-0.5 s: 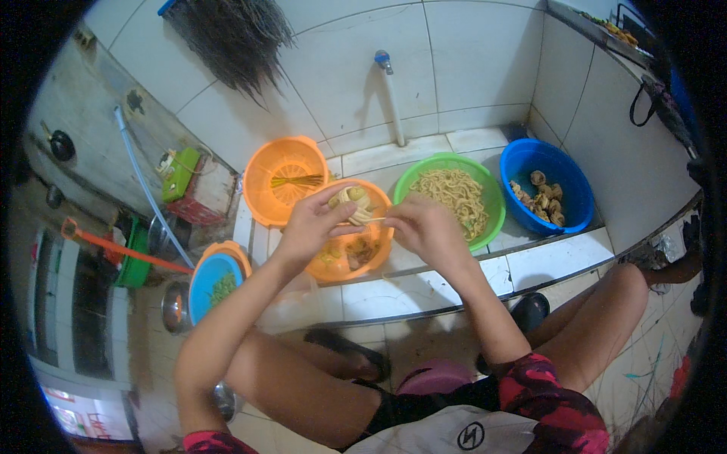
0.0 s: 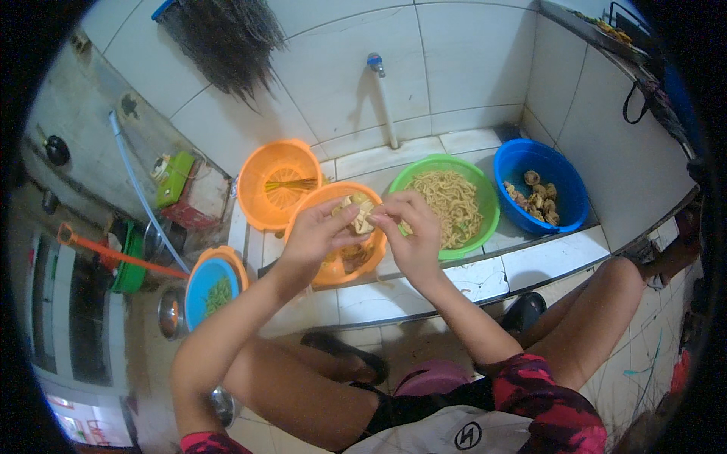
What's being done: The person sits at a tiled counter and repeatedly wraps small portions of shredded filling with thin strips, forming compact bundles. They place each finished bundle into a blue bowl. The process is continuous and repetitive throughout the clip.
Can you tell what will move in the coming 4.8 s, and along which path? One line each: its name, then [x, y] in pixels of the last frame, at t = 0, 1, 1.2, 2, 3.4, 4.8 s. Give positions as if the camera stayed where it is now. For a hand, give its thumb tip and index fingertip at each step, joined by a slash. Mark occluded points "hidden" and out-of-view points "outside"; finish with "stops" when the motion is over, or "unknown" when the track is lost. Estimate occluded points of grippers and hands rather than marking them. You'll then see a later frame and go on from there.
bundle of pale yellow shredded strips: [359, 215] [323, 227] [337, 217] [357, 196] [358, 211] [362, 212]
left hand: [354, 206]/[364, 205] [317, 221]/[322, 216] [326, 210]/[332, 209] [357, 191]/[346, 180] [362, 207]/[361, 190] [363, 202]/[361, 193]
right hand: [381, 217]/[380, 210] [334, 249]/[337, 245] [329, 255]/[328, 251] [365, 225]/[371, 216] [367, 231]/[370, 215] [383, 218]/[383, 210]

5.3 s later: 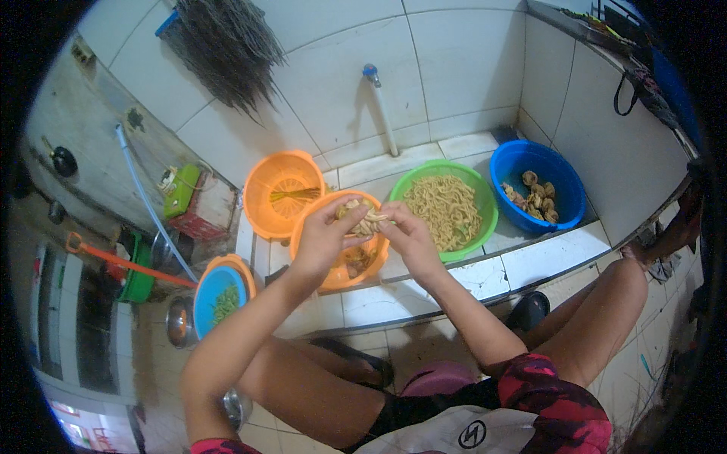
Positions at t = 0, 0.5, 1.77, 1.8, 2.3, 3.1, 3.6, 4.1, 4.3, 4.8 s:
bundle of pale yellow shredded strips: [361, 219] [368, 213] [366, 219] [364, 218] [360, 225] [357, 228] [373, 219] [369, 208] [367, 210] [347, 199]
left hand: [363, 207]/[363, 200] [365, 205]/[365, 195] [360, 209]/[361, 200] [360, 208]/[361, 201] [364, 210]/[361, 206] [361, 212]/[361, 211] [368, 215]/[368, 208] [368, 215]/[363, 195] [367, 216]/[361, 196] [337, 201]/[339, 186]
right hand: [372, 232]/[374, 220] [391, 222]/[389, 214] [383, 218]/[385, 207] [382, 220]/[384, 208] [374, 234]/[379, 216] [366, 245]/[369, 236] [370, 231]/[376, 219] [389, 218]/[389, 212] [391, 216]/[396, 212] [390, 212]/[388, 210]

